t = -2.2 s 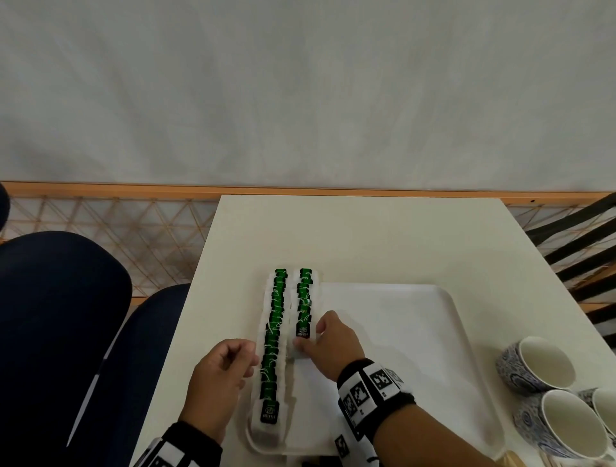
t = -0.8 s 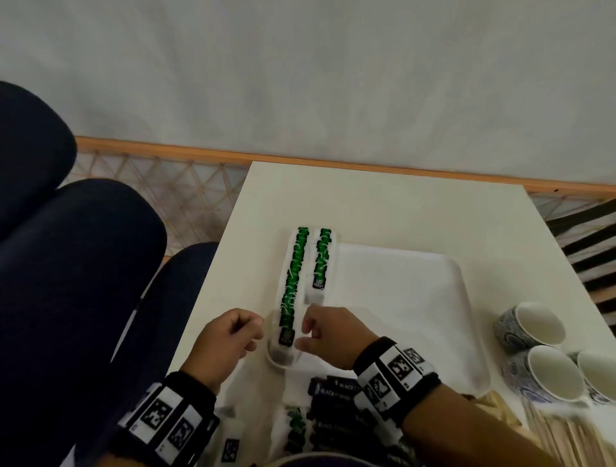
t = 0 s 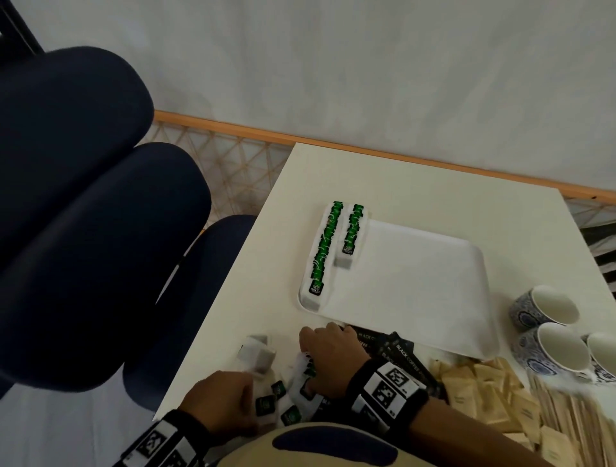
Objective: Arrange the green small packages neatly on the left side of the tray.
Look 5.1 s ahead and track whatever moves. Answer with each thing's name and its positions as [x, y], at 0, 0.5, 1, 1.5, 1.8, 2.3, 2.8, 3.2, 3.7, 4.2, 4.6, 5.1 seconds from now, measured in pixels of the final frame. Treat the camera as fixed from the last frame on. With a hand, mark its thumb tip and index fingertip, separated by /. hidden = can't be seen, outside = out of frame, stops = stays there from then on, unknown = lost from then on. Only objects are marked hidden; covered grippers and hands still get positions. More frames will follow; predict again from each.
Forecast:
bunch of green tea packets: [304, 377] [300, 373] [314, 344] [350, 335] [368, 316] [342, 284] [317, 270] [306, 263] [309, 262] [312, 260] [310, 263] [297, 258]
green tea packet: hidden hidden hidden hidden hidden [358, 306] [354, 273] [343, 261] [345, 257] hidden hidden hidden
green tea packet: hidden hidden hidden hidden hidden hidden hidden hidden hidden hidden [332, 249] [346, 259]
left hand: [260, 421]/[246, 408] [288, 399]/[275, 373] [294, 414]/[297, 391] [344, 348]/[342, 300] [373, 334]/[368, 297] [355, 286]/[350, 274] [317, 260]/[326, 267] [307, 255]/[317, 261] [314, 264]/[322, 265] [318, 271]/[329, 267] [317, 263]/[330, 267] [304, 256]/[311, 260]
right hand: [308, 379]/[310, 346] [308, 365]/[313, 362] [317, 333]/[328, 335] [347, 338]/[352, 329] [361, 317]/[364, 307] [368, 305]/[366, 298] [363, 271]/[366, 280] [347, 255]/[359, 261] [344, 261]/[359, 268] [339, 237]/[344, 257] [337, 247]/[335, 252] [354, 248]/[351, 254]

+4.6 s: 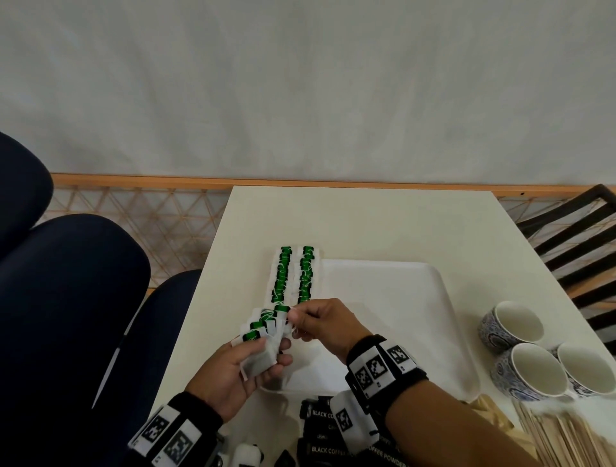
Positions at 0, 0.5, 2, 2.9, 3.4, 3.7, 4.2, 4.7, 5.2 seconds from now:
bunch of green tea packets: [258, 343] [241, 341] [244, 345] [246, 346] [248, 345] [246, 344] [241, 344] [248, 342] [257, 344]
green tea packet: [282, 317] [301, 320] hidden hidden hidden hidden hidden hidden hidden
green tea packet: hidden hidden hidden hidden hidden [287, 332] [304, 321] [303, 320] hidden
left hand: [267, 339]/[284, 337] [250, 334]/[260, 334] [256, 350]/[256, 329] [257, 351]/[256, 332] [258, 348]/[258, 329] [260, 341]/[263, 329] [252, 338]/[256, 331] [254, 348]/[261, 332] [266, 345]/[278, 334]
right hand: [287, 313]/[285, 321] [309, 305]/[307, 314] [323, 302]/[322, 304] [296, 335]/[317, 308] [280, 310]/[296, 319] [290, 331]/[298, 338] [306, 316]/[321, 325] [292, 331]/[319, 315] [272, 322]/[273, 326]

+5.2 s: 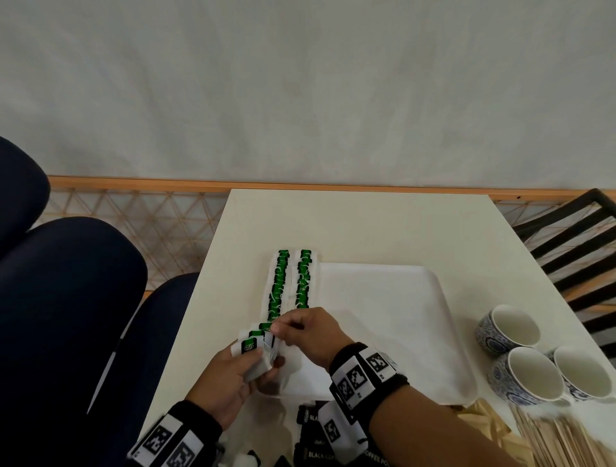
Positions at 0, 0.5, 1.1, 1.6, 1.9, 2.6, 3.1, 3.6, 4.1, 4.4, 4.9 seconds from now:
bunch of green tea packets: [254, 349] [243, 352] [242, 353] [249, 351] [252, 349] [239, 348] [241, 350] [257, 356] hidden hidden hidden
green tea packet: [269, 333] [306, 337] [300, 331] hidden hidden hidden hidden hidden hidden hidden hidden
green tea packet: hidden hidden hidden hidden [269, 338] [298, 339] [301, 336] [301, 332] [301, 329] hidden hidden
green tea packet: hidden hidden hidden hidden hidden hidden hidden [273, 340] [300, 349] [299, 343] [298, 339]
left hand: [263, 350]/[275, 339] [247, 351]/[257, 346] [249, 353]/[259, 347] [255, 350]/[262, 342] [261, 345]/[273, 338] [241, 342]/[253, 345] [245, 344]/[257, 345] [264, 348]/[278, 345] [246, 350]/[257, 347] [244, 352]/[256, 350] [246, 356]/[258, 350]
right hand: [269, 326]/[271, 330] [313, 325]/[313, 334] [293, 351]/[316, 327] [290, 320]/[308, 321] [272, 337]/[276, 344] [306, 328]/[310, 336] [291, 350]/[312, 328] [271, 341]/[281, 342] [305, 345]/[309, 352] [303, 333]/[313, 334] [288, 351]/[313, 328]

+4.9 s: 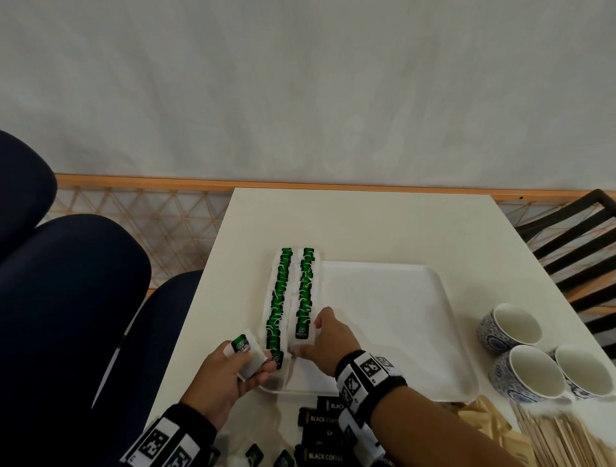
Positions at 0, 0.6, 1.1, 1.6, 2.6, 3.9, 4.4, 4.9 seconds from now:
green tea packet: [246, 351] [277, 351] [303, 344] [302, 342] [302, 342] hidden hidden hidden
green tea packet: [284, 459] [284, 459] [284, 459] [284, 459] [280, 464] [303, 347] [301, 350] [296, 355]
small stack of green tea packets: [253, 455] [253, 455] [253, 455] [253, 455] outside [221, 392] [206, 393] [158, 412]
left hand: [250, 351]/[262, 345] [279, 367]/[281, 366] [252, 363]/[255, 367] [250, 364]/[253, 369] outside/[242, 433] [236, 401]/[227, 404] [218, 402]/[212, 404] [175, 417]/[174, 411]
right hand: [291, 348]/[316, 325] [282, 350]/[289, 357] [307, 337]/[320, 349] [290, 358]/[317, 334] outside/[295, 431] [302, 347]/[308, 333] [303, 352]/[315, 334] [286, 372]/[297, 339]

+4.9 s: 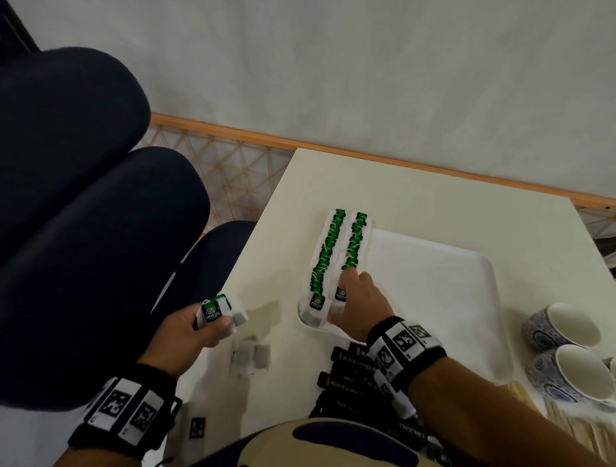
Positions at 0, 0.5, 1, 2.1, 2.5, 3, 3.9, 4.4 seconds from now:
small stack of green tea packets: [220, 312] [203, 331] [232, 328] [283, 318] [316, 300] [345, 313] hidden hidden
green tea packet: [252, 355] [247, 357] [290, 324] [339, 306] hidden hidden hidden hidden
green tea packet: hidden hidden [252, 361] hidden hidden [262, 356] [265, 336] [293, 332]
left hand: [231, 321]/[230, 317] [217, 341]/[212, 330] [247, 343]/[242, 333] [281, 309]/[283, 314] [318, 303]/[310, 311] [270, 345]/[265, 323] [275, 348]/[268, 342] [297, 321]/[304, 305]
right hand: [326, 313]/[341, 287] [237, 343]/[245, 341] [296, 326]/[310, 335] [336, 308]/[357, 294] [308, 318]/[310, 316] [336, 321]/[345, 326] [332, 304]/[345, 304] [301, 336]/[300, 324]

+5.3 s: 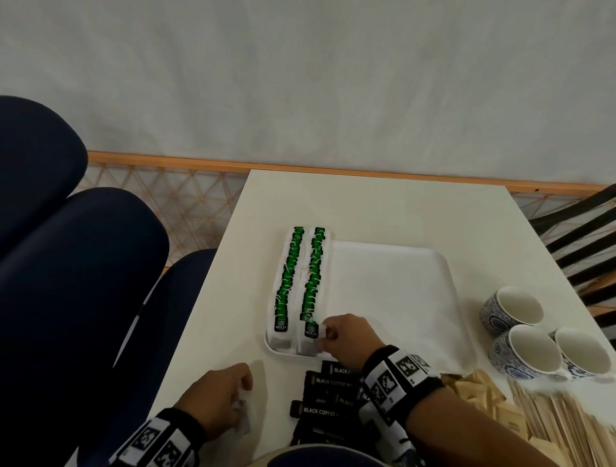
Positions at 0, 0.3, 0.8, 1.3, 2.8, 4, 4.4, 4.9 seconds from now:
green tea packet: [241, 414] [255, 374] hidden hidden [276, 334] [276, 319] [285, 329] [285, 325]
left hand: [236, 411]/[250, 397] [256, 379]/[257, 378] [268, 363]/[297, 342] [271, 353]/[292, 339] [264, 324]/[268, 322] [280, 331]/[274, 321] [265, 336]/[267, 325] [273, 331]/[265, 312]
right hand: [316, 339]/[327, 344] [306, 345]/[328, 349] [307, 342]/[325, 349] [303, 340]/[318, 348] [286, 330]/[293, 332] [281, 323]/[291, 320] [287, 331]/[297, 326] [277, 323]/[296, 300]

